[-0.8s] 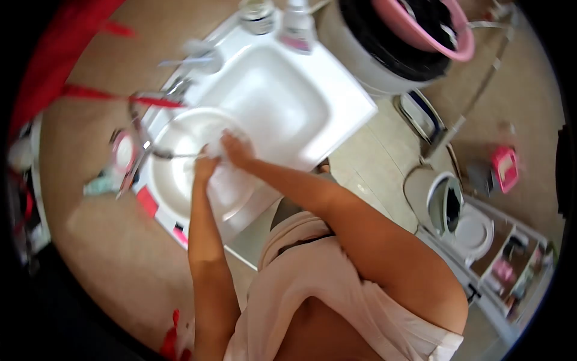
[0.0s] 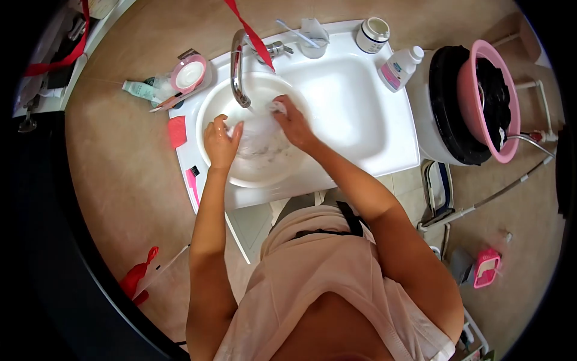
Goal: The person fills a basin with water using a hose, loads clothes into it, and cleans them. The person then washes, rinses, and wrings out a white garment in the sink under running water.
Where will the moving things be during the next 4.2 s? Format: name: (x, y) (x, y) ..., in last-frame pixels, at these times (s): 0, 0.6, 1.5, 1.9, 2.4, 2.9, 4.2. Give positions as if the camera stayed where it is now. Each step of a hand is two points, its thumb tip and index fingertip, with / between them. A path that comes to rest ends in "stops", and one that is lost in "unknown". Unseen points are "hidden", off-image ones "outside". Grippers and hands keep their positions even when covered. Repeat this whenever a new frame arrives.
wet white garment: (261, 138) (268, 139) (271, 141) (275, 125) (259, 130) (285, 155) (261, 140)
left hand: (240, 122)/(229, 122) (265, 141)/(256, 123) (260, 145)/(253, 128) (273, 143)/(264, 122) (234, 136)/(234, 130) (270, 150)/(265, 139) (243, 131)/(227, 114)
right hand: (276, 116)/(274, 102) (275, 130)/(267, 114) (280, 127)/(280, 118) (267, 101)/(265, 97) (258, 142)/(240, 93) (286, 144)/(284, 125) (274, 160)/(280, 116)

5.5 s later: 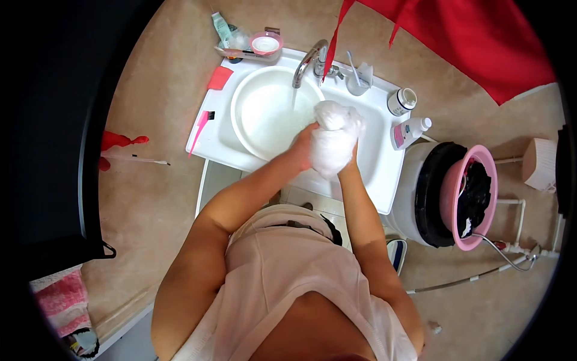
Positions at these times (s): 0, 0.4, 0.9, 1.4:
wet white garment: (334, 138) (300, 129) (335, 155) (379, 185)
left hand: (322, 123)/(336, 125) (291, 123)/(293, 120) (324, 156)/(323, 149) (356, 175)/(352, 167)
right hand: (345, 120)/(335, 113) (309, 106)/(301, 107) (352, 142)/(358, 142) (392, 173)/(412, 168)

